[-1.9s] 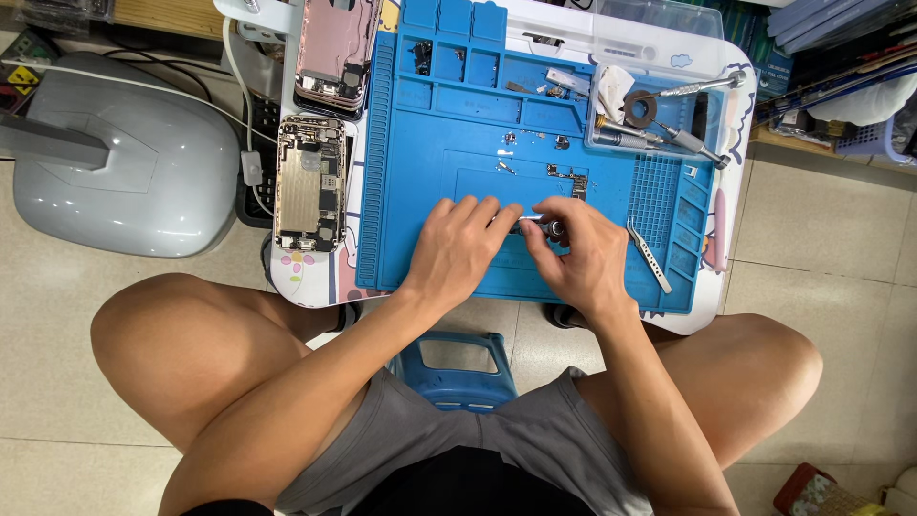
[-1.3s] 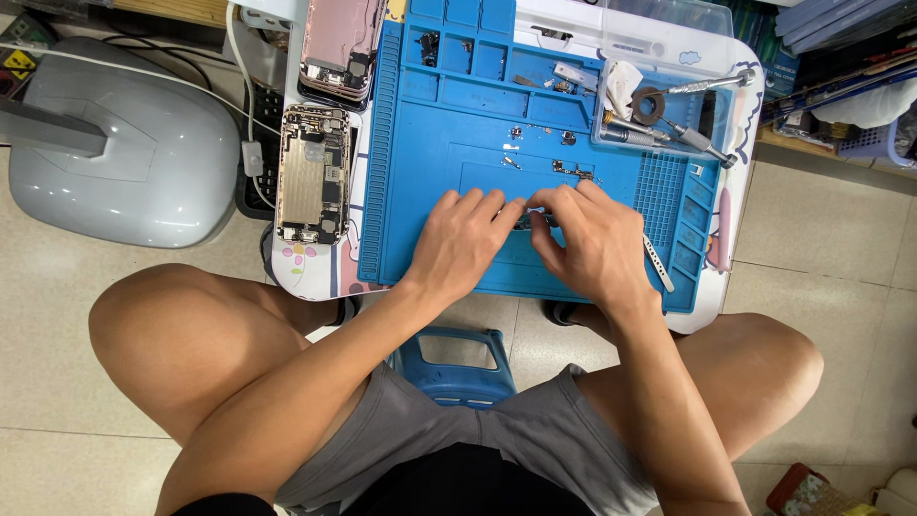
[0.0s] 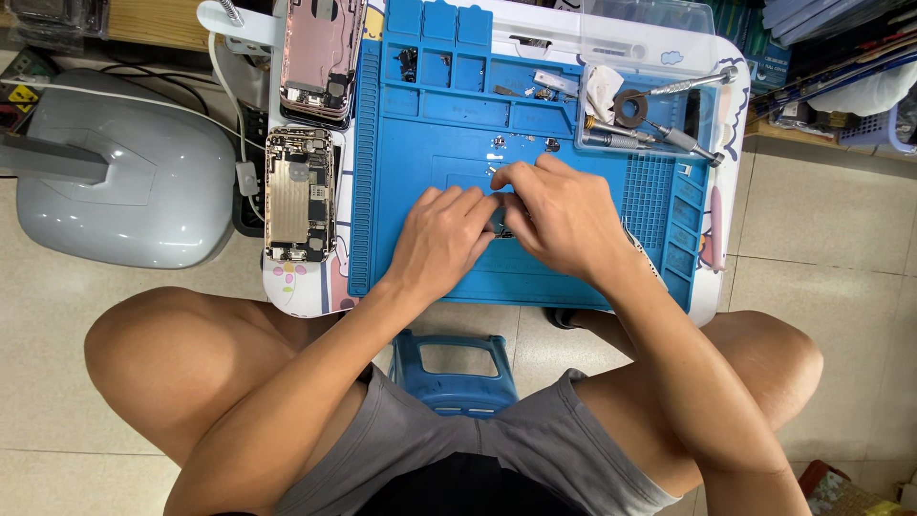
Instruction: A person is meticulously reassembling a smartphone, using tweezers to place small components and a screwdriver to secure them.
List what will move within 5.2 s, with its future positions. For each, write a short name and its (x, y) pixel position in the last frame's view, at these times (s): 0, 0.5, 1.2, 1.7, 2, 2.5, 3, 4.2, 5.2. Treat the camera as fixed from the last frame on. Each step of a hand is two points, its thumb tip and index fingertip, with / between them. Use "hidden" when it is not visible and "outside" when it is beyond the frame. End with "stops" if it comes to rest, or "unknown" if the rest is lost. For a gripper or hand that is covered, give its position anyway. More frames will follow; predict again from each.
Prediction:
left hand: (490, 228)/(487, 217) (490, 229)/(486, 220) (488, 230)/(483, 225) (491, 230)/(489, 221) (490, 229)/(489, 218) (490, 230)/(485, 222) (491, 230)/(487, 222) (480, 226)/(491, 214) (471, 223)/(490, 214)

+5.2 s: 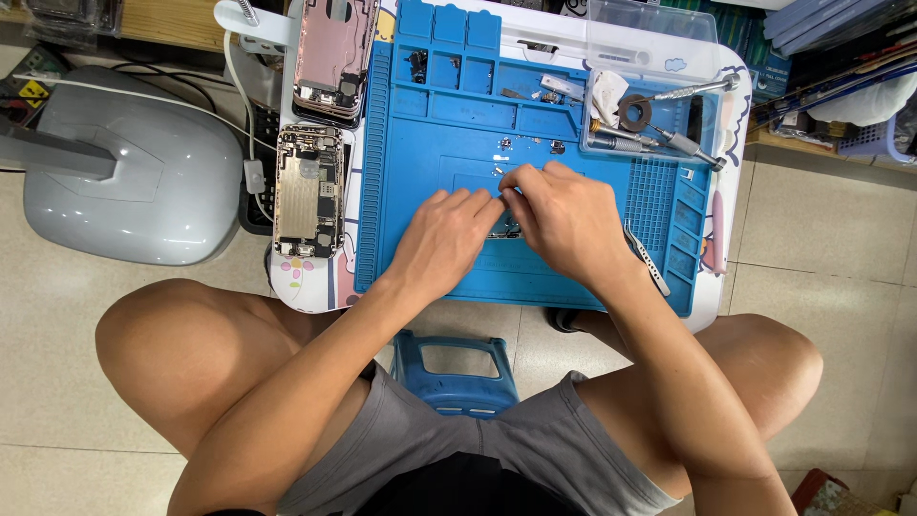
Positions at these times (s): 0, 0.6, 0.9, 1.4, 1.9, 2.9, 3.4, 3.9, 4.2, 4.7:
silver open phone housing: (502, 228) (501, 228) (501, 228) (502, 228) (501, 228) (496, 205) (490, 192) (504, 207) (530, 242) (540, 256)
blue precision screwdriver: (512, 193) (510, 192) (513, 194) (515, 194) (515, 196) (758, 123) (716, 120) (706, 122) stops
left hand: (478, 222)/(496, 214) (481, 222)/(494, 216) (483, 223)/(494, 218) (483, 223)/(499, 214) (482, 222)/(496, 217) (498, 219)/(506, 179) (501, 195)/(484, 150) (519, 235)/(506, 167) (546, 285)/(547, 201) (555, 309)/(565, 212)
right hand: (513, 188)/(512, 189) (512, 192)/(507, 188) (512, 190)/(510, 187) (517, 192)/(514, 191) (515, 192)/(515, 192) (737, 127)/(755, 101) (710, 130)/(709, 116) (704, 126)/(696, 116) (544, 276)/(562, 170) (541, 295)/(563, 194)

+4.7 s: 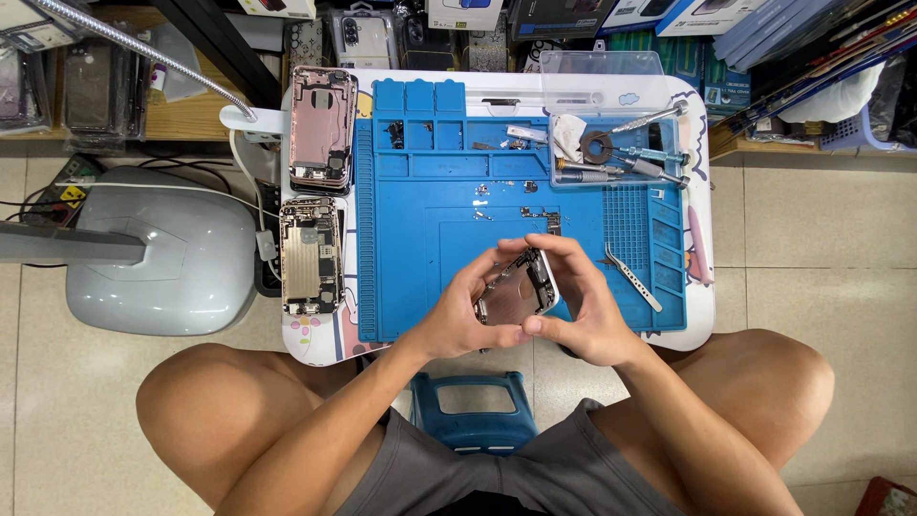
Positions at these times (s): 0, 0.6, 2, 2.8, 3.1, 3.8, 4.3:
silver open phone housing: (514, 292) (509, 294) (507, 290) (508, 283) (509, 288) (504, 271) (489, 277)
left hand: (532, 340)/(532, 249) (526, 346)/(524, 251) (520, 330)/(519, 249) (524, 324)/(504, 258) (523, 329)/(501, 264) (524, 302)/(497, 240) (493, 291)/(476, 255)
right hand: (519, 328)/(528, 234) (513, 331)/(522, 244) (512, 310)/(515, 231) (522, 305)/(521, 226) (522, 314)/(521, 231) (521, 318)/(511, 306) (520, 322)/(515, 298)

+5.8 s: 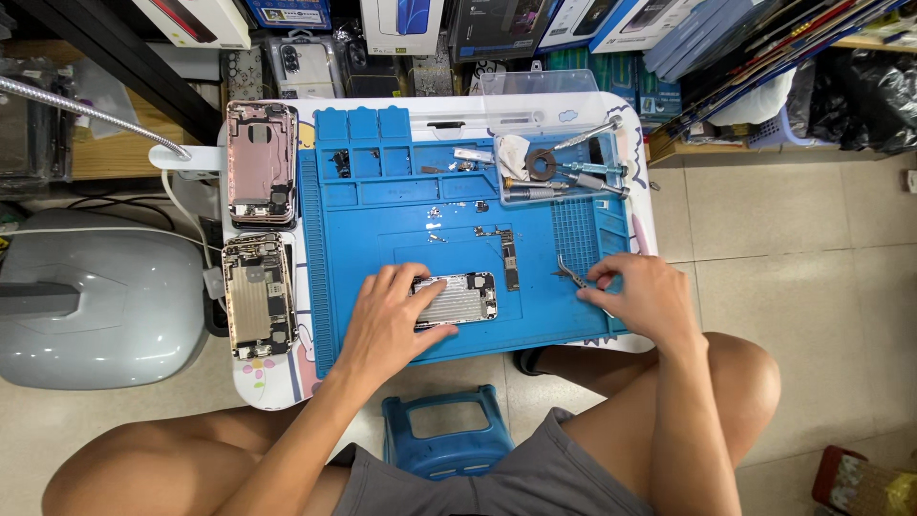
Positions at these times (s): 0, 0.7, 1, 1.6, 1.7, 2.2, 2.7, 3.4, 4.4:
curved metal tweezers: (585, 287) (613, 265) (573, 282) (566, 275) (564, 284) (565, 262) (566, 235) (573, 275) (571, 250)
right hand: (586, 292)/(592, 284) (617, 271)/(604, 258) (566, 288)/(559, 275) (568, 288)/(579, 278) (570, 292)/(582, 281) (505, 139)/(500, 137) (565, 242)/(557, 227) (555, 276)/(546, 267) (552, 245)/(552, 238)

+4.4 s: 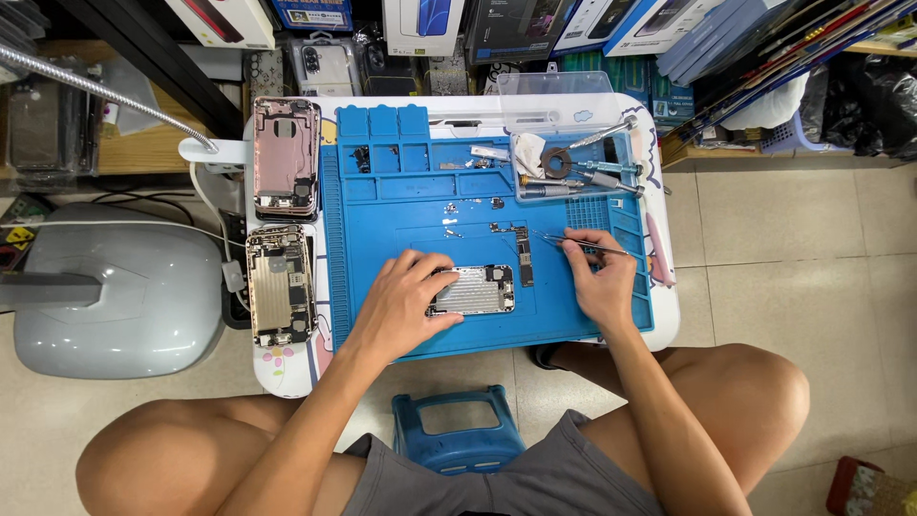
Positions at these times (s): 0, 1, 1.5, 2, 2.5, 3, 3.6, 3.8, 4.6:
curved metal tweezers: (587, 245) (581, 245) (575, 252) (513, 272) (507, 274) stops
right hand: (569, 240)/(569, 233) (565, 239)/(564, 234) (540, 246)/(540, 243) (490, 272)/(488, 268) stops

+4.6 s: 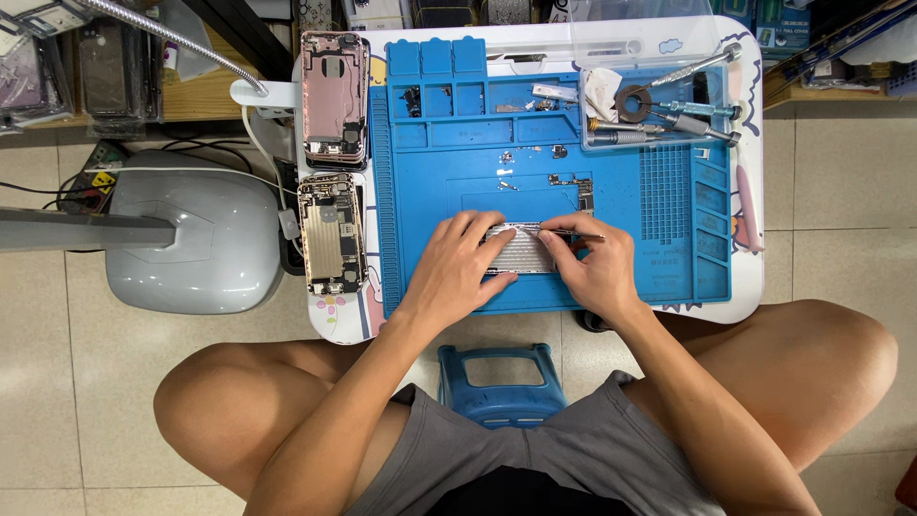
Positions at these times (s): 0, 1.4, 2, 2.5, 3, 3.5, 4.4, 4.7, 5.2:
curved metal tweezers: (566, 234) (652, 208) (650, 208) (648, 206) (625, 238) (588, 250) (645, 208) (646, 199) (646, 199)
left hand: (509, 275)/(512, 236) (509, 274)/(510, 242) (512, 279)/(514, 238) (510, 281)/(513, 239) (498, 243)/(506, 222) (515, 241)/(518, 248) (516, 228)/(517, 232) stops
right hand: (547, 232)/(542, 227) (633, 198)/(632, 196) (633, 198)/(630, 197) (631, 196)/(629, 196) (588, 231)/(588, 227) (559, 251)/(554, 246) (637, 213)/(631, 191) (693, 166)/(691, 152) (739, 111)/(740, 105)

